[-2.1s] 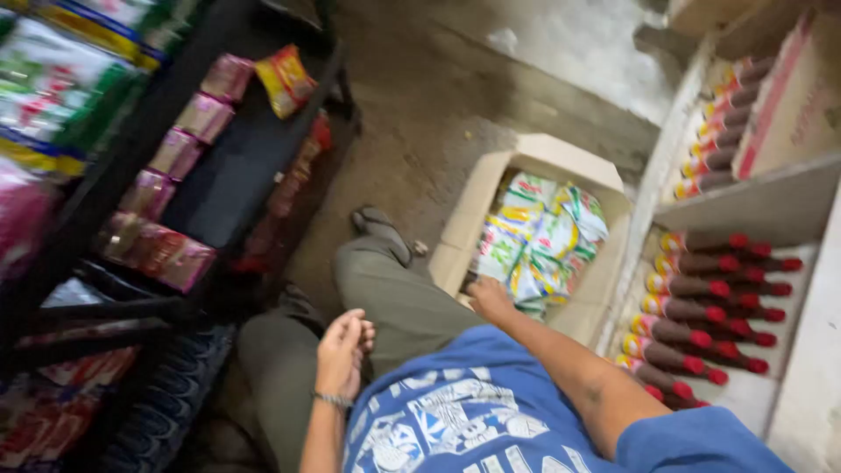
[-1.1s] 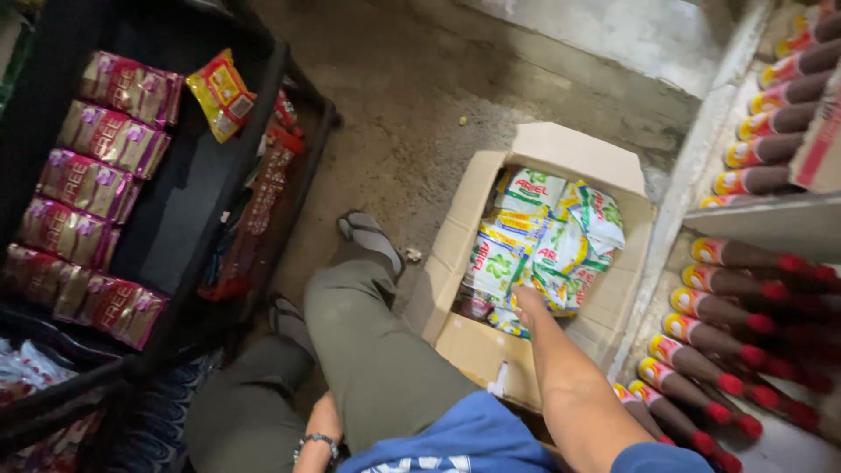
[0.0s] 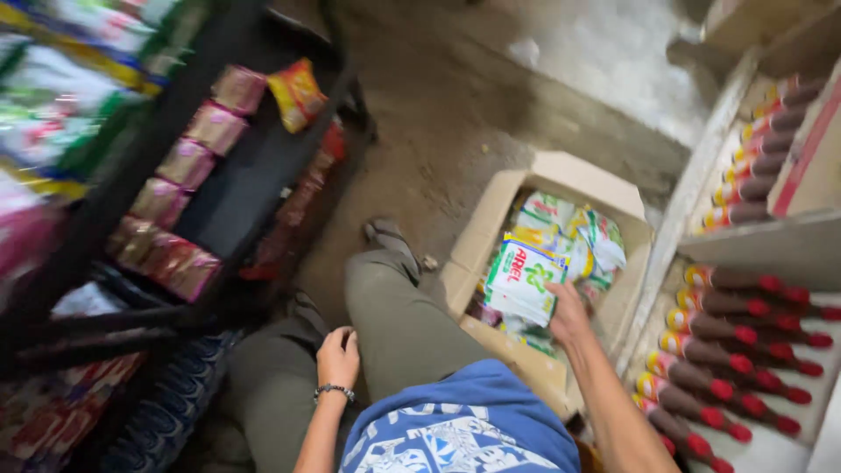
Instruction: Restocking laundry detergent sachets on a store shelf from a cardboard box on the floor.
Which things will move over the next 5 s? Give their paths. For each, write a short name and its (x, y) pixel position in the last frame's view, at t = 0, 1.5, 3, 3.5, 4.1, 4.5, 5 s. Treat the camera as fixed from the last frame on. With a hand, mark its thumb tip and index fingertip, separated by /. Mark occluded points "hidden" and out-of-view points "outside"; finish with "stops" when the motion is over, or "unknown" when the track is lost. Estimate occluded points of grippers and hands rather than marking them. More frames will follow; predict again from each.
green and white Ariel detergent sachet strip: (524, 280) outside outside (231, 448) (280, 370) outside outside
left hand: (352, 337)/(352, 332) outside/(211, 415) outside/(213, 419) outside/(257, 411) (308, 404)/(242, 396) outside outside
right hand: (547, 287)/(546, 270) outside outside (295, 407)/(279, 351) (333, 344)/(317, 305) (318, 347)/(296, 327) (272, 428)/(266, 394)

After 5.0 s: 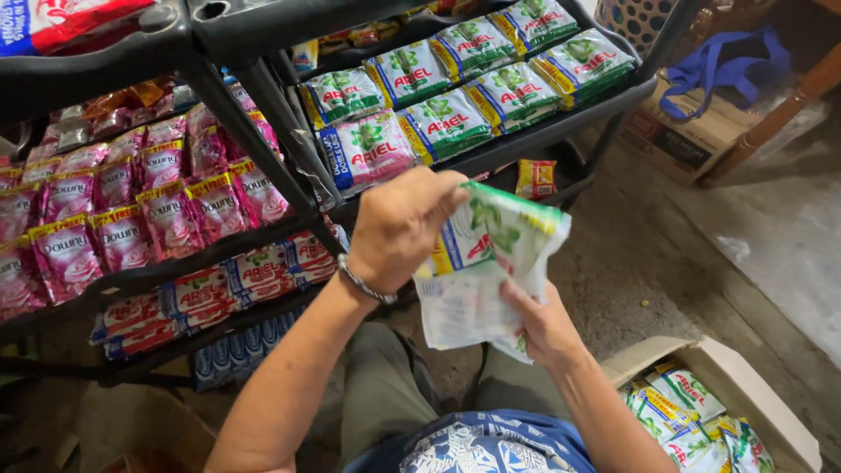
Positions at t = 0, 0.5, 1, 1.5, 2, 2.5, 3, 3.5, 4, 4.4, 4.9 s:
green and white Ariel detergent sachet strip: (489, 263) (489, 266) (491, 287) (493, 285) (496, 287) (491, 280) (457, 223) (481, 229) (466, 230) (473, 210) (491, 185)
left hand: (467, 193)/(471, 185) (467, 209)/(474, 210) (469, 295)/(480, 242) (453, 261)/(463, 223) (435, 254)/(454, 234) (441, 228)/(448, 226) (420, 162)/(425, 184) (413, 195)/(424, 206) (387, 222)/(429, 237) (448, 282)/(450, 252) (472, 276)/(462, 264)
right hand: (502, 288)/(502, 273) (498, 307)/(487, 292) (514, 292)/(495, 263) (529, 293)/(489, 266) (517, 308)/(501, 279) (514, 299)/(502, 266) (515, 256)/(511, 251) (505, 238)/(509, 210) (472, 201)/(480, 181) (486, 178)/(488, 153) (510, 172)/(513, 128)

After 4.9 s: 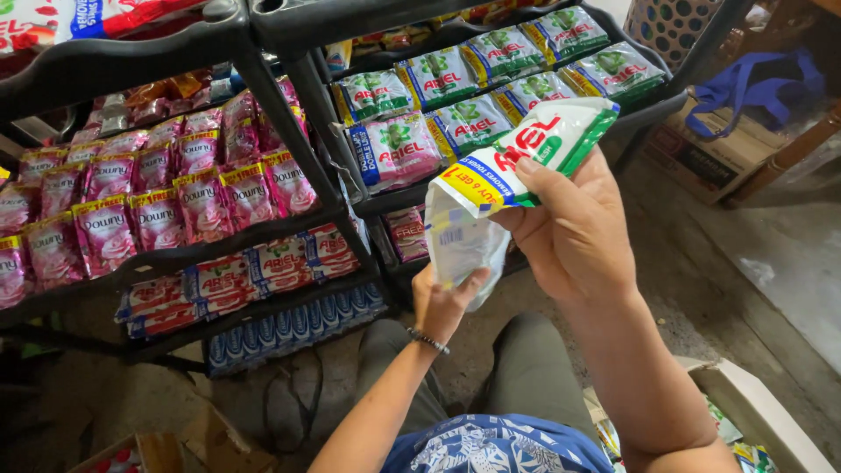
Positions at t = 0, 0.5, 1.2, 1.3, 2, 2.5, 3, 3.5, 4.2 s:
green and white Ariel detergent sachet strip: (506, 184) (522, 257) (472, 309) (472, 308) (471, 309) (481, 302) (496, 304) (501, 299) (499, 306)
left hand: (482, 275)/(473, 263) (417, 237)/(419, 218) (476, 283)/(476, 263) (473, 287)/(473, 266) (460, 309)/(460, 290) (429, 319)/(427, 307) (400, 313)/(403, 306) (439, 323)/(447, 315) (443, 331)/(448, 315)
right hand: (528, 170)/(532, 127) (595, 290)/(605, 247) (512, 278)/(518, 254) (515, 277)/(539, 249) (516, 256)/(511, 267) (549, 266)/(540, 266) (565, 265)/(566, 263) (568, 270)/(571, 269) (565, 277)/(567, 273)

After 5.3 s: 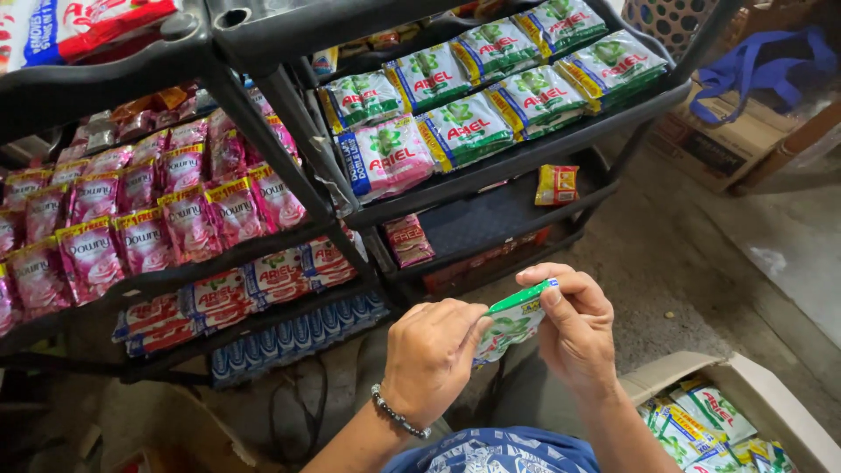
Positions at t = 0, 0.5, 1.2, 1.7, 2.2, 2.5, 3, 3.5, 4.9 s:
green and white Ariel detergent sachet strip: (506, 326) (503, 334) (515, 329) (512, 338) (499, 331) (493, 331) (487, 335) (492, 327) (481, 298)
left hand: (485, 324)/(487, 311) (472, 318)/(474, 321) (499, 306)/(503, 309) (500, 311)/(503, 304) (488, 312)/(484, 304) (452, 344)/(453, 318) (466, 341)/(463, 313) (465, 322)/(462, 303) (433, 268)/(440, 259)
right hand: (550, 293)/(549, 296) (536, 305)/(543, 296) (538, 304)/(544, 297) (534, 304)/(545, 293) (517, 291)/(501, 293) (528, 286)/(511, 291) (540, 280)/(521, 283) (553, 292)/(533, 277) (534, 268)/(513, 261)

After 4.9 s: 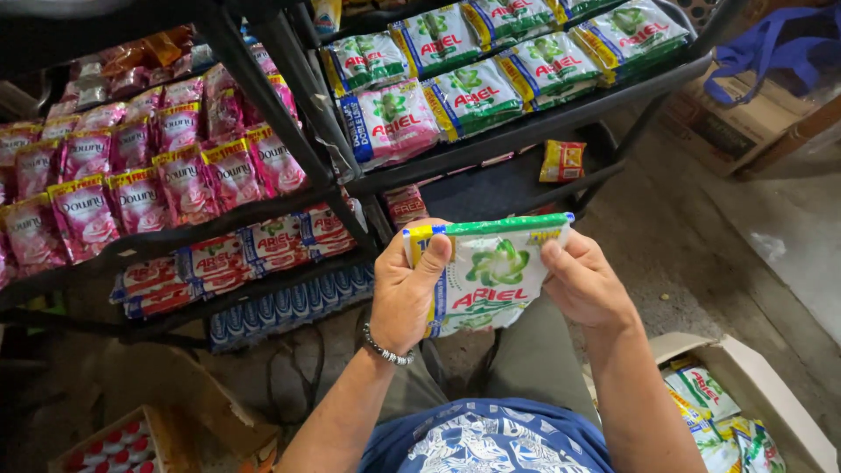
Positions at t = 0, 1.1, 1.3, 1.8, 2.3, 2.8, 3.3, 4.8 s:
green and white Ariel detergent sachet strip: (489, 273) (499, 252) (496, 265) (501, 266) (495, 280) (501, 246) (503, 248) (486, 260)
left hand: (440, 239)/(448, 230) (464, 271)/(468, 260) (441, 250)/(460, 246) (451, 256)/(468, 251) (441, 260)/(464, 256) (483, 294)/(472, 257) (498, 290)/(489, 266) (472, 275)/(466, 254)
right hand: (546, 245)/(524, 236) (549, 231)/(541, 237) (512, 276)/(528, 256) (543, 245)/(539, 244) (549, 232)/(534, 235) (547, 216)/(539, 221) (547, 217)/(543, 225) (528, 278)/(521, 244)

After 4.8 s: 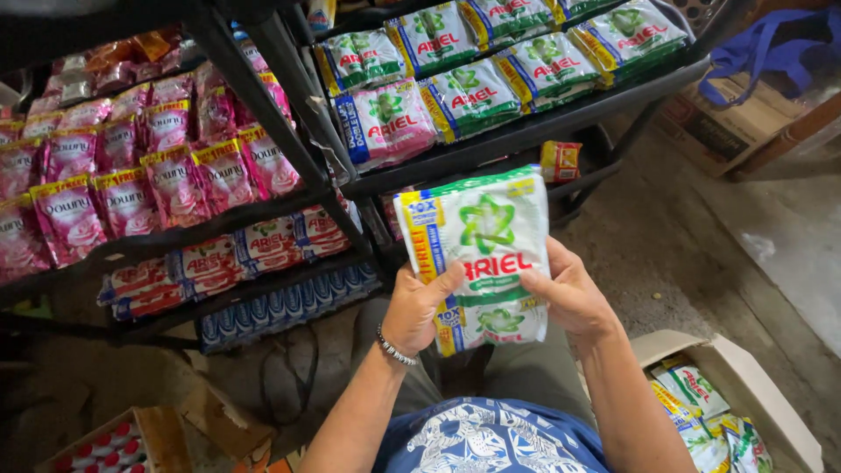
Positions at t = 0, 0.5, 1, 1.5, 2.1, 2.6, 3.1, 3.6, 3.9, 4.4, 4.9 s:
green and white Ariel detergent sachet strip: (480, 259) (505, 250) (521, 245) (496, 311) (488, 312) (478, 286) (463, 308) (470, 314) (478, 329) (487, 330) (519, 306)
left hand: (466, 273)/(460, 253) (473, 316)/(472, 301) (495, 325)/(490, 297) (470, 294)/(478, 310) (458, 322)/(478, 318) (463, 306)/(464, 283) (454, 315)/(447, 290) (467, 331)/(460, 299) (470, 339)/(466, 312) (471, 349)/(478, 310) (478, 365)/(489, 334)
right hand: (521, 276)/(514, 243) (539, 250)/(527, 242) (556, 213)/(545, 211) (517, 286)/(511, 298) (506, 278)/(486, 290) (498, 299)/(497, 272) (497, 317)/(487, 300) (493, 328)/(489, 314) (496, 321)/(495, 321) (535, 295)/(496, 317) (567, 274)/(541, 263)

